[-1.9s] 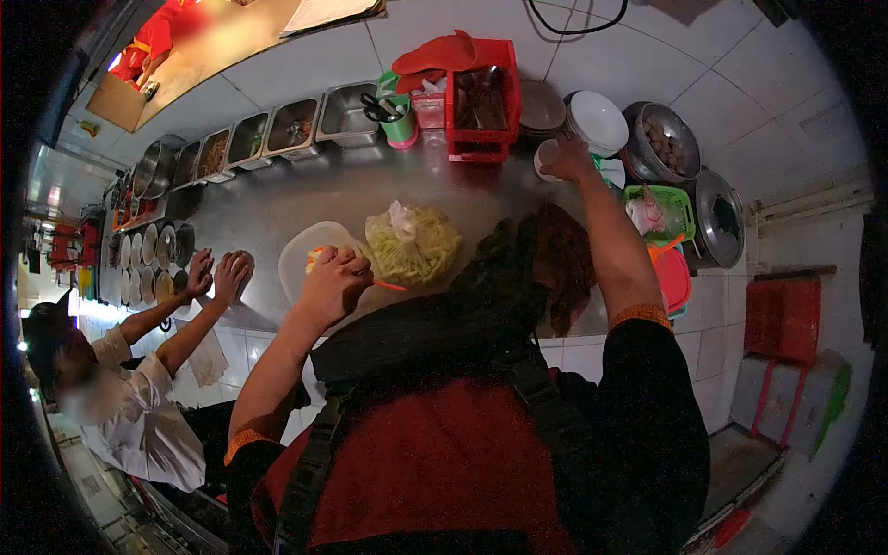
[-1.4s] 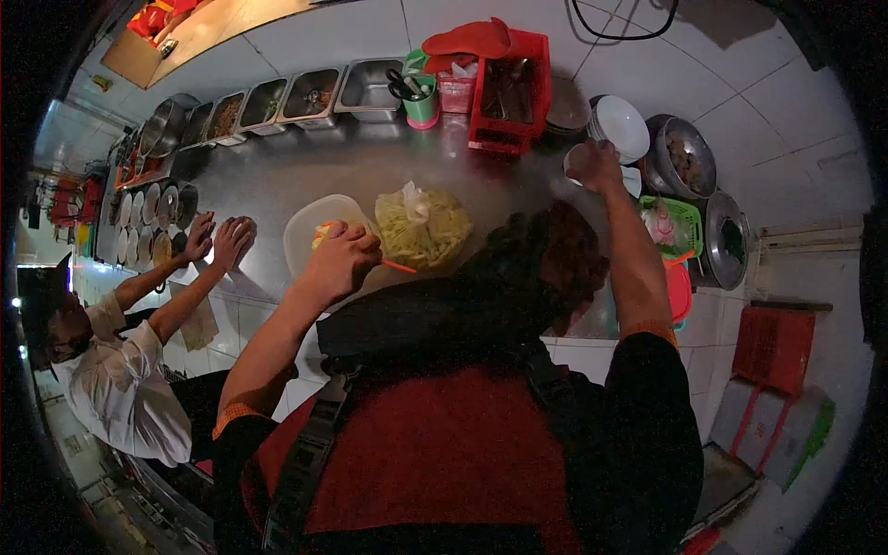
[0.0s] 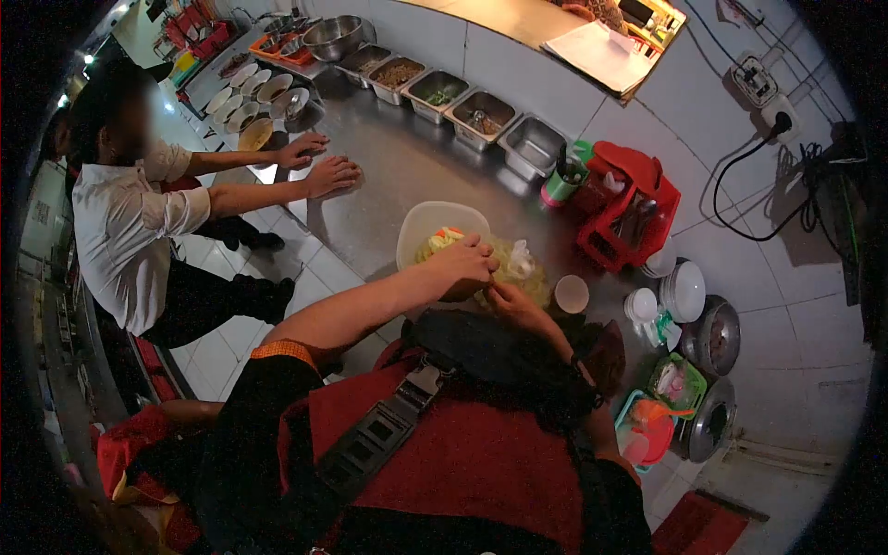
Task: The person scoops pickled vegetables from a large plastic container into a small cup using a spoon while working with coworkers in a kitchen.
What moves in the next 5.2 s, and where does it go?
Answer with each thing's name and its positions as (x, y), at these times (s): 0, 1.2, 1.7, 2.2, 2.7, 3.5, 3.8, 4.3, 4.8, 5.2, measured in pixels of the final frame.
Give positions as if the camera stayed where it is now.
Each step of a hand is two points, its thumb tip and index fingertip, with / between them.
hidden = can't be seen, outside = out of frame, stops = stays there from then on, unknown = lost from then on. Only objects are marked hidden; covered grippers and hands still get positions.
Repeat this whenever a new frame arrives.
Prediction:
small white cup: (570, 293) (570, 293) (570, 293) (570, 293) (568, 291) (519, 316) (491, 329) (380, 249) (395, 238) (385, 233)
orange plastic spoon: (455, 233) (473, 256) (469, 251) (467, 254) (470, 253) (466, 250) (471, 245) (469, 243) (476, 241) (465, 244)
left hand: (472, 279)/(478, 279) (458, 318)/(471, 309) (535, 343)/(557, 340) (559, 320)/(565, 308) (585, 307)/(594, 293) (572, 330)/(582, 312) (496, 343)/(506, 312) (394, 263)/(381, 229) (403, 260)/(390, 213) (410, 278)/(406, 223)
right hand: (486, 283)/(482, 292) (498, 270)/(502, 288) (496, 262)/(504, 286) (495, 271)/(504, 290) (490, 265)/(501, 282) (489, 263)/(489, 282) (494, 258)/(503, 279) (494, 259)/(502, 282) (502, 254)/(505, 280) (486, 262)/(492, 287)

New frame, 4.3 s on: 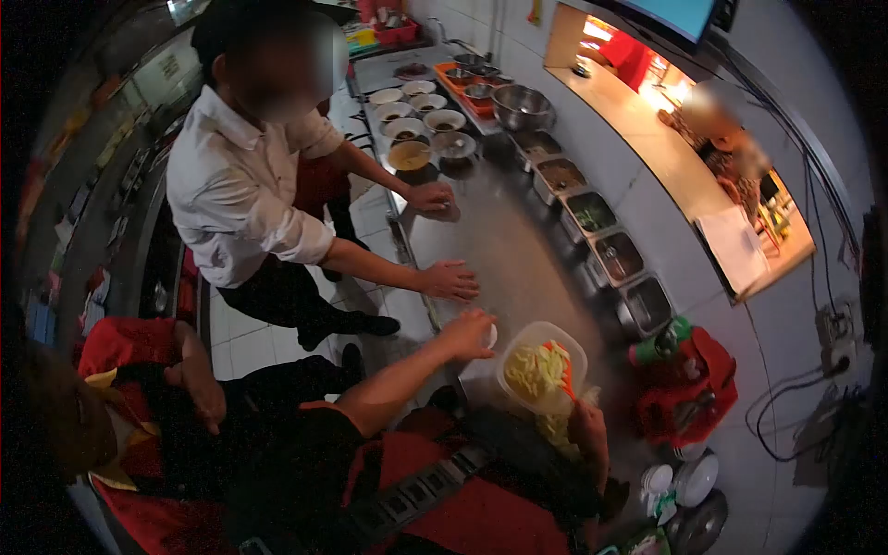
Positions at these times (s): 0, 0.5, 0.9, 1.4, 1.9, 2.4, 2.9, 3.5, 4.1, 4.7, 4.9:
small white cup: (486, 334) (497, 329) (496, 323) (489, 317) (496, 330) (527, 307) (546, 312) (553, 323) (547, 302) stops
large translucent plastic container: (541, 368) (541, 368) (541, 368) (568, 351) (572, 345) stops
orange plastic spoon: (566, 372) (569, 372) (563, 374) (574, 376) (583, 368) (596, 359) (597, 346) (566, 308) (567, 297) (560, 315) (558, 318)
left hand: (490, 353)/(493, 316) (492, 350)/(504, 304) (493, 370)/(518, 324) (522, 361)/(549, 318) (486, 348)/(508, 311) (518, 328)/(537, 282) (539, 337)/(559, 287) (551, 347)/(560, 294) (551, 329)/(547, 273) (549, 331)/(548, 274) (544, 330)/(545, 275)
right hand: (580, 395)/(575, 417) (584, 392)/(574, 414) (571, 395)/(564, 417) (576, 397)/(563, 419) (588, 391)/(573, 408) (612, 380)/(601, 406) (627, 360)/(621, 392) (581, 305)/(605, 309) (574, 315)/(591, 325) (570, 338)/(582, 340) (565, 343)/(577, 345)

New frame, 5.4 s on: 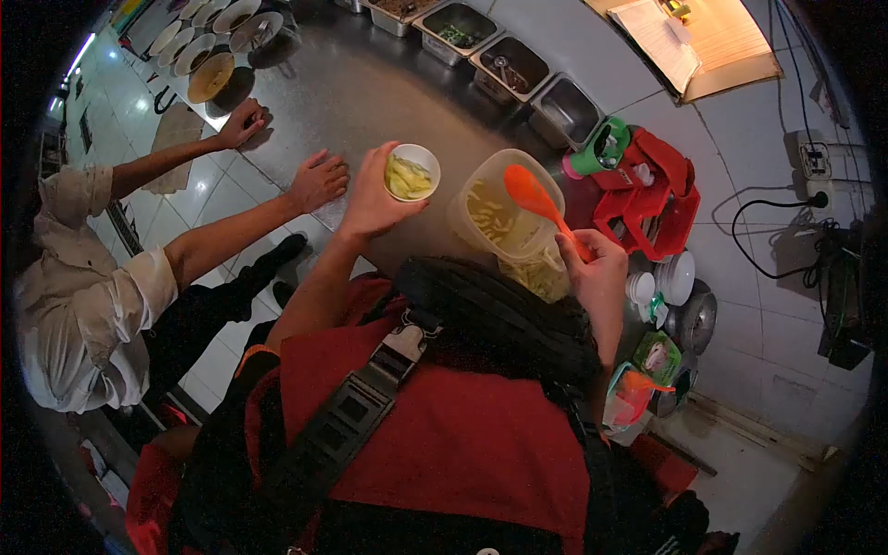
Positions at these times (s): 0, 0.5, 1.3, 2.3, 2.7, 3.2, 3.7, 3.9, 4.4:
small white cup: (411, 173) (414, 193) stops
large translucent plastic container: (508, 205) (508, 205) (520, 218) (524, 239) (513, 249) (507, 258) (506, 267) stops
orange plastic spoon: (542, 205) (521, 211) (491, 232) (489, 250) (509, 216) (503, 227) (493, 253) (489, 255) (479, 252)
left hand: (424, 197)/(400, 141) (418, 211)/(410, 154) (491, 195)/(464, 200) (490, 222)/(465, 226) (487, 239)/(459, 241) (483, 253)/(455, 254) (486, 265)/(457, 267) (489, 264)/(460, 265) (485, 254)/(458, 257)
right hand: (560, 235)/(571, 234) (536, 232)/(545, 228) (516, 236)/(519, 238) (516, 262)/(514, 264) (525, 236)/(523, 234) (517, 248)/(516, 236) (507, 264)/(512, 259) (506, 271)/(506, 266) (490, 256)/(496, 258)

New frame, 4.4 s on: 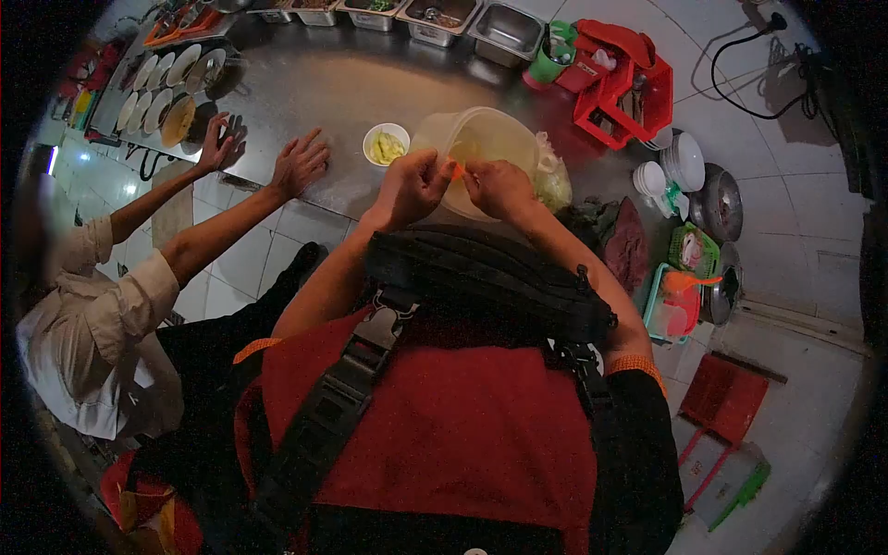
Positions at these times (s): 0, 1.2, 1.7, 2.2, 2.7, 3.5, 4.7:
large translucent plastic container: (479, 161) (467, 130) (470, 132) (467, 125) stops
orange plastic spoon: (457, 172) (447, 141) (459, 139) (483, 132) (501, 110) (511, 116) (493, 124)
left hand: (453, 161)/(429, 174) (437, 141)/(415, 161) (431, 130)/(427, 148) (425, 154)/(422, 149) (361, 158)/(350, 155) (387, 170)/(358, 145) (389, 152)/(353, 110)
right hand: (467, 171)/(476, 174) (463, 144)/(469, 150) (488, 146)/(488, 143) (508, 137)/(507, 140) (533, 125)/(525, 129) (538, 137)/(535, 133) (518, 144)/(512, 144)

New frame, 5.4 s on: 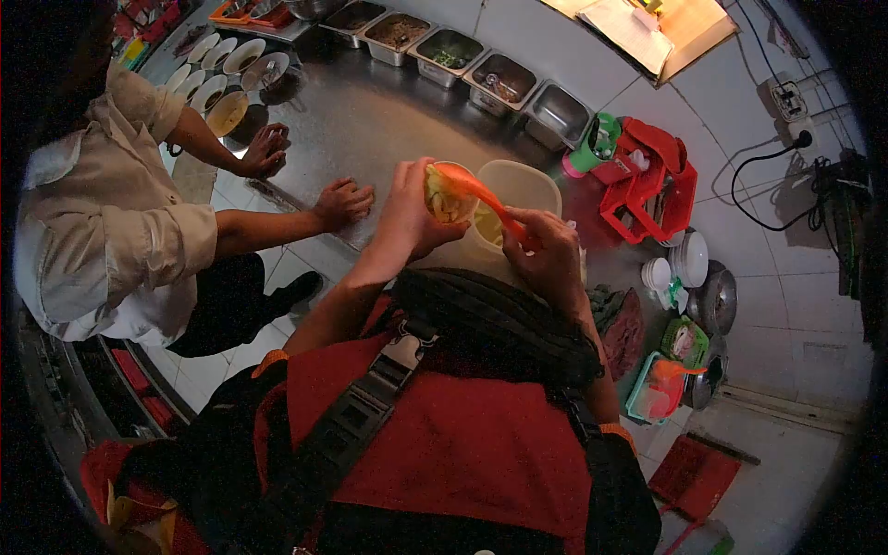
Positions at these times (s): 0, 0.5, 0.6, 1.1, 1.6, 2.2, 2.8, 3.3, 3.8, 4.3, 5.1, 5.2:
small white cup: (450, 194) (458, 198) (453, 201) (428, 207) (426, 199) stops
large translucent plastic container: (516, 208) (516, 208) (516, 208) (516, 208) (516, 208) (516, 208) (513, 208) (509, 239) (517, 246) (525, 252) (539, 252) (536, 253)
orange plastic spoon: (480, 194) (481, 214) (486, 207) (455, 216) (456, 213) (541, 208) (490, 200) (487, 231) (494, 252) (522, 242) (511, 253) (508, 255)
left hand: (461, 217)/(433, 155) (466, 222)/(436, 146) (464, 224)/(433, 145) (441, 234)/(405, 155) (440, 226)/(405, 150) (429, 214)/(405, 162) (481, 207)/(466, 210) (473, 239)/(458, 238) (482, 257)/(466, 253) (506, 263)/(485, 265) (514, 266)/(494, 265) (511, 269)/(493, 269)
right hand: (509, 231)/(509, 208) (513, 251)/(512, 228) (513, 247)/(512, 224) (489, 252)/(485, 226) (489, 244)/(487, 220) (558, 234)/(563, 220) (514, 214)/(512, 213) (514, 239)/(511, 236) (521, 262)/(519, 261) (533, 260)/(540, 258) (525, 267)/(528, 270) (523, 269)/(526, 268)

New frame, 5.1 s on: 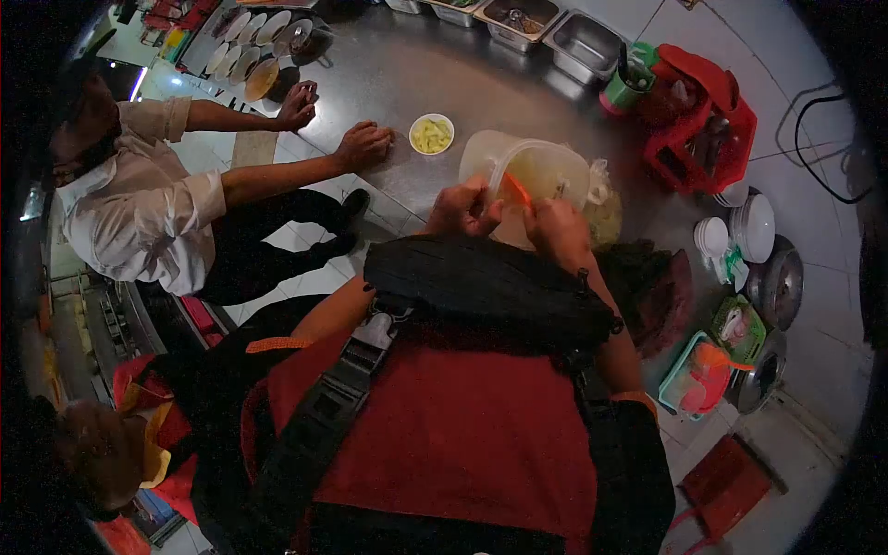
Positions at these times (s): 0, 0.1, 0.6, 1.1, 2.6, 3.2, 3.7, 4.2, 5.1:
large translucent plastic container: (527, 185) (526, 186) (524, 186) (517, 183) (510, 183) (507, 181) (508, 183) (519, 187) (523, 189)
orange plastic spoon: (518, 190) (515, 192) (528, 168) (517, 180) (515, 163) (512, 173) (508, 184) stops
left hand: (502, 201)/(481, 199) (501, 204)/(481, 204) (499, 208)/(481, 206) (493, 200)/(471, 199) (483, 202)/(463, 201) stops
right hand: (531, 205)/(540, 210) (529, 208)/(537, 208) (544, 192)/(547, 187) (527, 201)/(536, 207) (528, 187)/(533, 185) (522, 195)/(533, 197) (517, 199)/(527, 203) (519, 206)/(523, 202) (524, 212)/(524, 207)

